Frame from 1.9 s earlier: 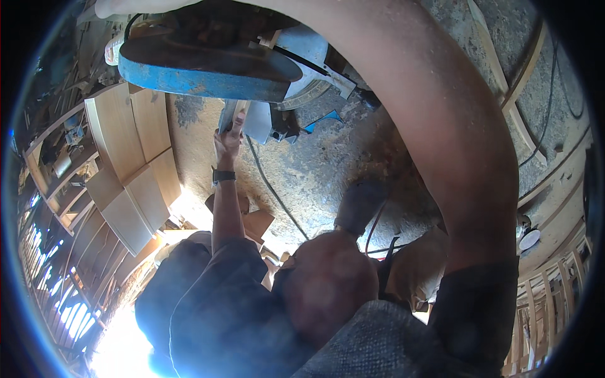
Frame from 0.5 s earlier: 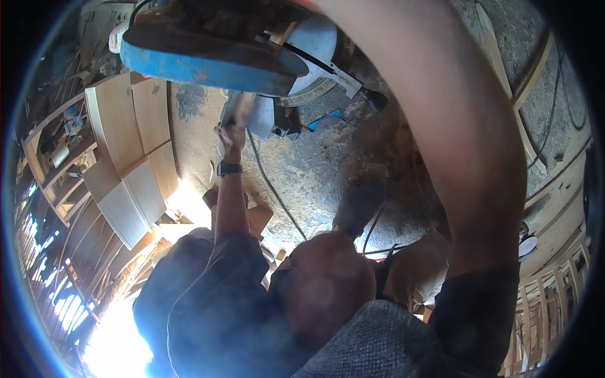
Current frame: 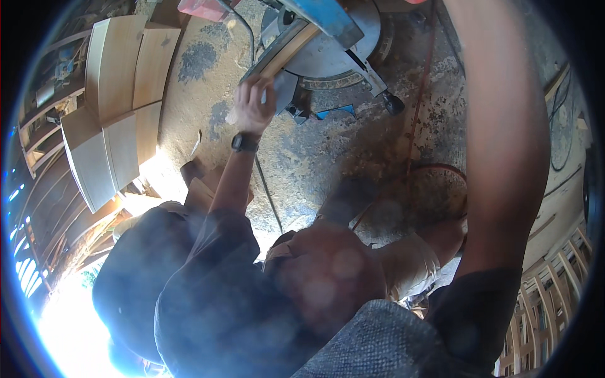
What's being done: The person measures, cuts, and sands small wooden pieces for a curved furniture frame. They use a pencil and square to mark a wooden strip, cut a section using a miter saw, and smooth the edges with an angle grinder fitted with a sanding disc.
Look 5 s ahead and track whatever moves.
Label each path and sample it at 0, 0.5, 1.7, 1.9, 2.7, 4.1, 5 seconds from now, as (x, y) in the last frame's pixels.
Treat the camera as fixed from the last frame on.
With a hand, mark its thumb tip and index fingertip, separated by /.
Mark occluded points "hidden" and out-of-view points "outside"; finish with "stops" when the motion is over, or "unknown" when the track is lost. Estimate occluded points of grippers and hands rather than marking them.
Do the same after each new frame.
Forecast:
long wooden strip: (276, 64) (282, 66) (285, 78) (285, 80) (280, 82) (278, 81) (287, 82)
blue miter saw with red handle: (317, 24) (333, 29) (342, 15) (349, 17) (353, 25) (351, 23) (344, 38)
left hand: (274, 81)/(266, 74) (293, 64)/(284, 50) (305, 63)/(293, 55) (302, 62)/(291, 56) (306, 63)/(290, 58) (303, 63)/(292, 58) (314, 62)/(303, 53)

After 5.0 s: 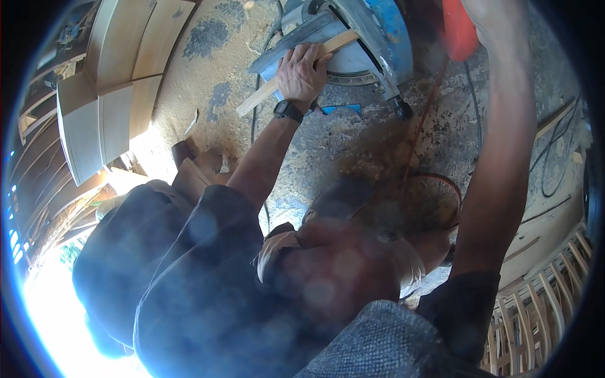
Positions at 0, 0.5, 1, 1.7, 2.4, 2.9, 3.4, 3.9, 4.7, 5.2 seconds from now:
blue miter saw with red handle: (383, 38) (376, 32) (362, 33) (361, 31) (362, 29) (358, 30) (355, 32) (369, 28) (362, 24) (349, 10)

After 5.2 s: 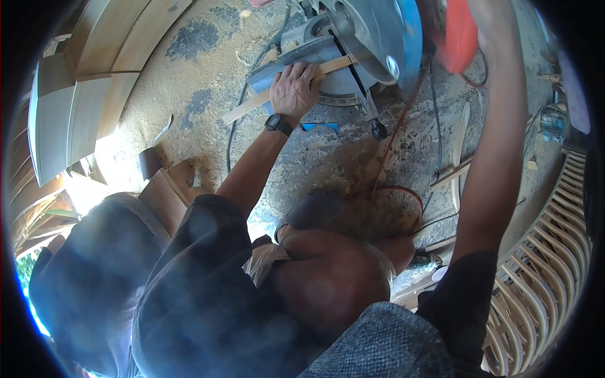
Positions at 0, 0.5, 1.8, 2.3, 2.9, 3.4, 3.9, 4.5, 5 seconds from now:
long wooden strip: (286, 88) (284, 88) (299, 76) (444, 302) hidden hidden hidden hidden hidden
short wooden block: hidden (362, 56) (456, 147) (450, 316) (384, 369) (372, 334) hidden hidden hidden
blue miter saw with red handle: (373, 45) hidden (342, 13) (342, 13) hidden hidden hidden hidden hidden
black pen: hidden hidden (448, 153) (435, 291) (385, 323) (363, 298) (371, 296) (354, 275) (337, 255)
left hand: (324, 77)/(317, 66) (324, 84)/(320, 69) (317, 85)/(322, 83) (445, 303)/(455, 291) (389, 360)/(391, 366) (368, 335)/(375, 329) (374, 332)/(380, 327) stops

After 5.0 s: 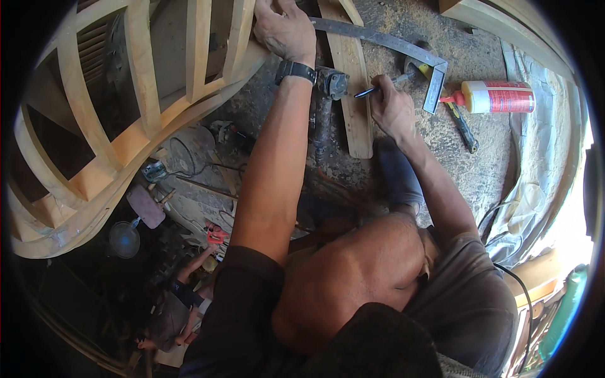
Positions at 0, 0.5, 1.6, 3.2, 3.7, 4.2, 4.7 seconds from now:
right hand: (377, 93)/(376, 81) (294, 1)/outside (333, 28)/(331, 16) outside outside outside (327, 28)/(324, 9)

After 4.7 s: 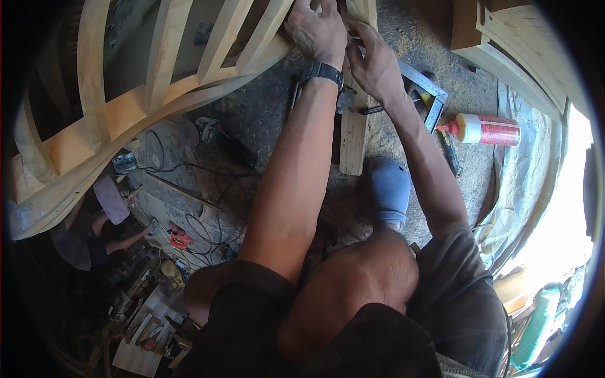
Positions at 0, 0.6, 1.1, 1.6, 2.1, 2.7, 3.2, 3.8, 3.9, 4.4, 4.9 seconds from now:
short wooden block: hidden hidden outside outside outside outside outside (346, 9) (344, 11) (332, 28) (323, 35)
black pen: (374, 110) (374, 110) (353, 59) (327, 37) (312, 45) (320, 45) (349, 60) (386, 75) (386, 75) (445, 40) (438, 28)
left hand: outside/(318, 2) outside outside/(329, 2) (319, 4)/(328, 7) (313, 7)/(324, 10) (315, 8)/(323, 8) (342, 14)/(329, 14) (359, 39)/(327, 11) (358, 40)/(326, 12) (326, 50)/(321, 12) (310, 50)/(319, 16)
right hand: (350, 41)/(351, 23) (402, 114)/(398, 103) (344, 39)/(343, 22) (323, 16)/outside (315, 19)/outside (319, 18)/outside (337, 29)/(343, 17) (359, 41)/(374, 21) (361, 41)/(375, 22) (415, 25)/(402, 12) (387, 17)/(389, 19)

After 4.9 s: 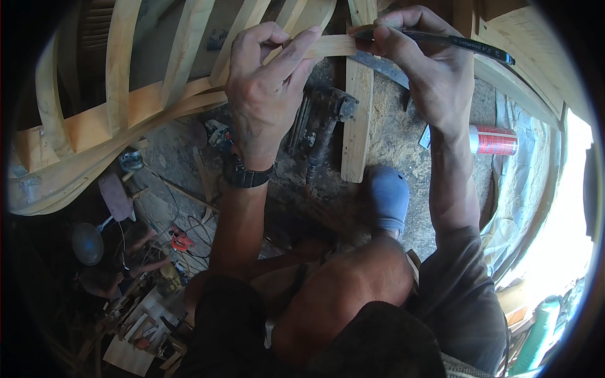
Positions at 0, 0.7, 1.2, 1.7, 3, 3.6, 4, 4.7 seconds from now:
short wooden block: (323, 46) (320, 48) (321, 46) (318, 45) (307, 49) (212, 154) (175, 170) (197, 185)
angle grinder with sanding disc: (219, 136) (219, 136) (219, 136) (219, 136) (219, 136) (219, 136) (219, 136) (231, 142)
left hand: (312, 60)/(320, 29) (305, 64)/(315, 32) (306, 61)/(313, 30) (303, 61)/(309, 29) (297, 68)/(299, 36) (222, 165)/(206, 143) (182, 176)/(170, 165) (196, 189)/(202, 183)
right hand: (379, 29)/(382, 31) (372, 34)/(377, 34) (377, 28)/(380, 31) (375, 26)/(380, 29) (366, 49)/(370, 47) (353, 194)/(341, 182) (321, 199)/(312, 184) (247, 153)/(256, 131)

